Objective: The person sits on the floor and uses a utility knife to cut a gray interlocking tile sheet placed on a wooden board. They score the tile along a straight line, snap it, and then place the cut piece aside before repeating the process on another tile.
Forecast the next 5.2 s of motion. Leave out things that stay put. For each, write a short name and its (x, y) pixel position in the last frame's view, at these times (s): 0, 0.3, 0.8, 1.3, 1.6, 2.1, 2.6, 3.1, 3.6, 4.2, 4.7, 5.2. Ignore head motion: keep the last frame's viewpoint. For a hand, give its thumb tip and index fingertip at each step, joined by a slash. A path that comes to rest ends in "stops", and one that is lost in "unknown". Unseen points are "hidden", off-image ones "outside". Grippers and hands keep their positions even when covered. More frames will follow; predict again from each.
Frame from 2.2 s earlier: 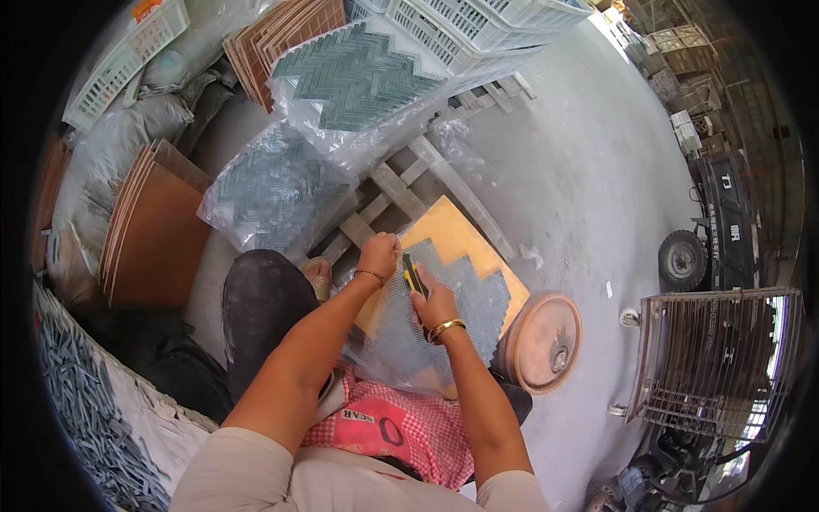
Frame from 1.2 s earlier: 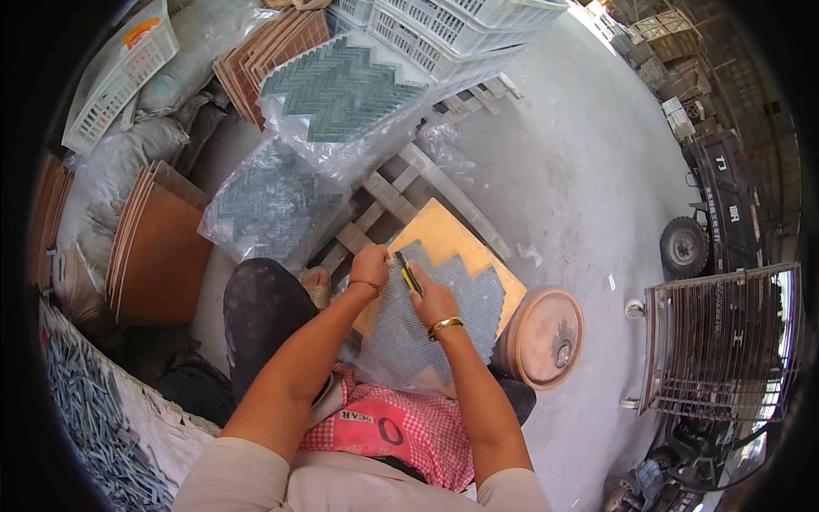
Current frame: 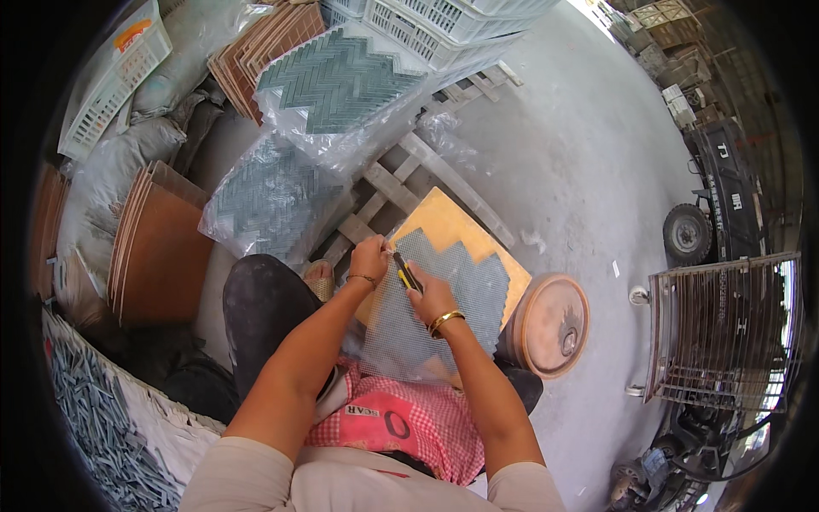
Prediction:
yellow and black utility knife: (407, 275) (401, 278) (429, 277) (405, 274) (402, 270) (402, 276) (393, 276) (429, 294) (396, 281) (388, 276) (397, 290) (389, 292)
left hand: (386, 251)/(384, 248) (384, 248)/(383, 245) (380, 248)/(382, 246) (381, 260)/(379, 259) (385, 260)/(382, 262) (385, 261)/(382, 264) (379, 260)/(376, 259) (374, 264)/(370, 264) stops
right hand: (408, 292)/(411, 265) (403, 292)/(406, 264) (425, 295)/(434, 266) (414, 291)/(408, 259) (414, 285)/(405, 260) (416, 292)/(404, 265) (395, 292)/(398, 263) (427, 310)/(437, 280) (402, 299)/(401, 270) (404, 295)/(392, 270) (400, 305)/(400, 276) (391, 308)/(395, 278)

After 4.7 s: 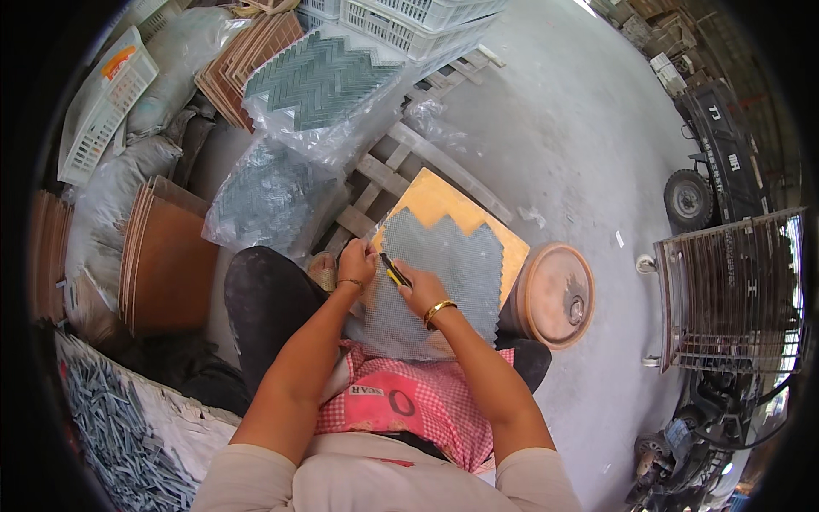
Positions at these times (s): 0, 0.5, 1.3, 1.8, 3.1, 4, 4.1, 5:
yellow and black utility knife: (395, 273) (388, 276) (419, 293) (402, 280) (392, 285) (401, 296) (401, 295) (384, 287)
left hand: (373, 254)/(369, 253) (372, 253)/(370, 251) (373, 268)/(368, 267) (376, 272)/(372, 272) (371, 271)/(368, 271) stops
right hand: (400, 287)/(398, 260) (392, 291)/(393, 262) (419, 301)/(423, 278) (407, 298)/(402, 264) (401, 300)/(396, 273) (406, 308)/(406, 283) (405, 307)/(405, 282) (394, 305)/(390, 278)

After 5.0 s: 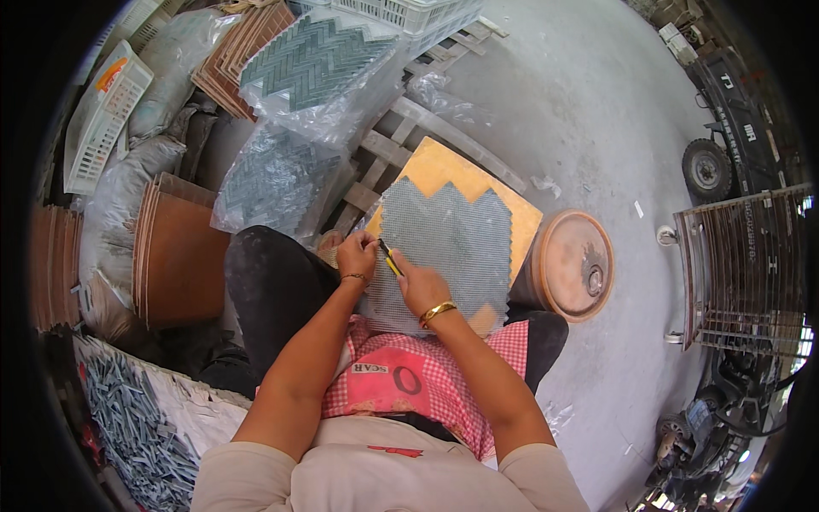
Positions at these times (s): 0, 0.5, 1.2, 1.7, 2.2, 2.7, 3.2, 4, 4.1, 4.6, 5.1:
yellow and black utility knife: (390, 260) (389, 253) (395, 266) (389, 271) (411, 262) (461, 233) (424, 225) (425, 237) (423, 237) (436, 231) (423, 234)
gray mesh-backed tile sheet: (439, 257) (439, 257) (440, 255) (437, 254) (438, 253) (467, 228) stops
left hand: (375, 242)/(372, 242) (374, 240)/(370, 239) (372, 239)/(368, 238) (370, 237)/(368, 236) (371, 254)/(370, 250) (400, 206)/(402, 206) (406, 209)/(406, 209) (405, 212)/(404, 210) (405, 212)/(404, 210) (403, 217)/(404, 214) (399, 221)/(399, 220)
right hand: (401, 278)/(397, 251) (411, 266)/(396, 249) (403, 279)/(399, 255) (397, 284)/(395, 259) (416, 278)/(417, 251) (459, 251)/(467, 225) (430, 242)/(430, 218) (429, 249)/(430, 228) (426, 248)/(427, 227) (439, 246)/(441, 223) (433, 251)/(426, 226)

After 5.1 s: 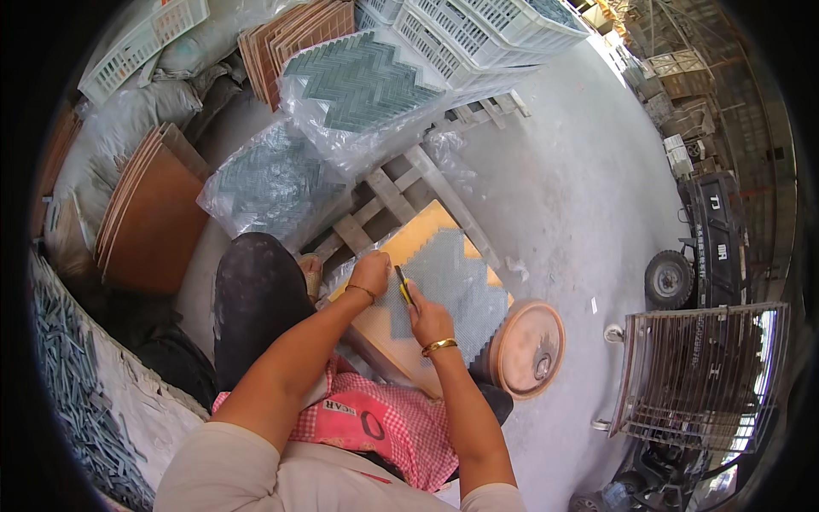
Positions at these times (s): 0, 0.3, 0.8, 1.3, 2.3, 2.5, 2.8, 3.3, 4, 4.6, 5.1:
yellow and black utility knife: (406, 289) (403, 290) (403, 294) (393, 304) (397, 298) (392, 290) (391, 298) (380, 306) (379, 301) (376, 292) (376, 310)
left hand: (385, 269)/(386, 268) (386, 269)/(387, 267) (387, 268)/(387, 266) (384, 263)/(384, 260) (380, 277)/(377, 278) (378, 275)/(375, 276) (376, 277)/(374, 277) (371, 276)/(368, 272) (362, 278)/(359, 277) stops
right hand: (410, 307)/(411, 283) (408, 309)/(409, 283) (407, 309)/(409, 290) (398, 320)/(404, 298) (404, 314)/(402, 289) (400, 311)/(400, 286) (395, 315)/(399, 292) (378, 318)/(385, 298) (383, 322)/(389, 297) (385, 319)/(382, 296) (380, 327)/(385, 304)

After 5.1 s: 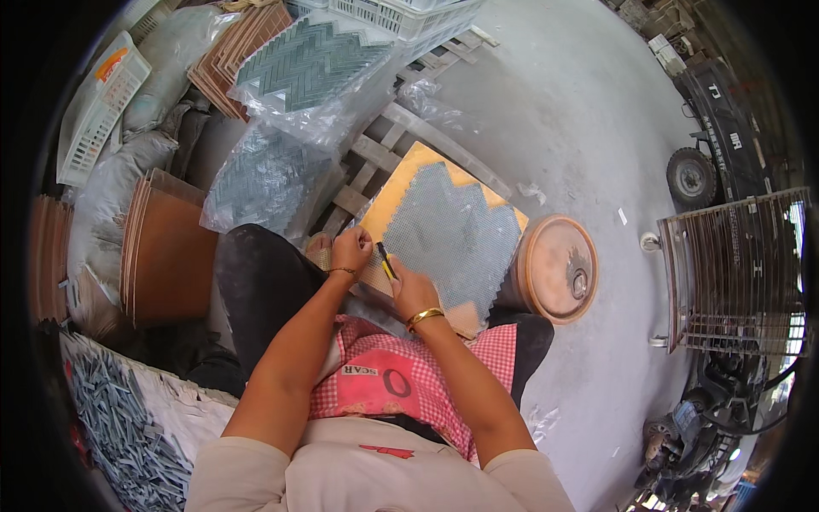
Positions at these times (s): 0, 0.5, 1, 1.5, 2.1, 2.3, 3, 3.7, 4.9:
yellow and black utility knife: (386, 265) (397, 274) (391, 266) (389, 267) (380, 264) (385, 271) (394, 265) (382, 275) (431, 246)
left hand: (368, 242)/(366, 241) (361, 237)/(357, 237) (366, 255)/(363, 254) (368, 254)/(365, 255) (365, 253)/(363, 253) (365, 252)/(363, 251) (363, 254)/(359, 253) (355, 249)/(353, 248) (361, 261)/(358, 256)
right hand: (395, 280)/(395, 257) (404, 290)/(405, 266) (402, 286)/(399, 260) (398, 282)/(391, 258) (391, 281)/(387, 257) (392, 284)/(391, 261) (403, 280)/(402, 256) (391, 290)/(390, 266) (435, 263)/(441, 238)

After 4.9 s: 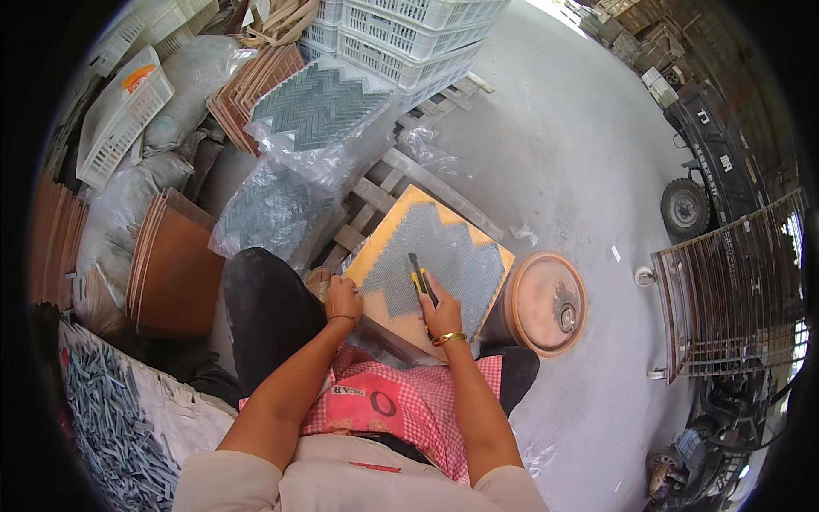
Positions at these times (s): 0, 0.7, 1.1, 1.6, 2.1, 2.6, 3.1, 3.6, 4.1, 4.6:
yellow and black utility knife: (421, 282) (443, 229) (487, 281) (402, 253) (407, 262) (403, 252) (412, 263) (425, 276) (424, 276) (414, 284)
gray mesh-backed tile sheet: (433, 270) (426, 278) (431, 304) stops
left hand: (357, 295)/(354, 289) (358, 286)/(359, 283) (390, 240)/(391, 240) (388, 244)/(388, 241) (388, 242)/(388, 239) (389, 249)/(387, 247) (387, 246)/(385, 245) (384, 245)/(385, 244) (400, 257)/(397, 253) (398, 260)/(398, 257)
right hand: (424, 297)/(430, 274) (448, 246)/(456, 230) (482, 295)/(494, 290) (407, 269)/(410, 241) (413, 276)/(412, 250) (419, 265)/(405, 243) (431, 282)/(417, 256) (438, 292)/(427, 265) (428, 295)/(430, 264) (417, 300)/(424, 274)

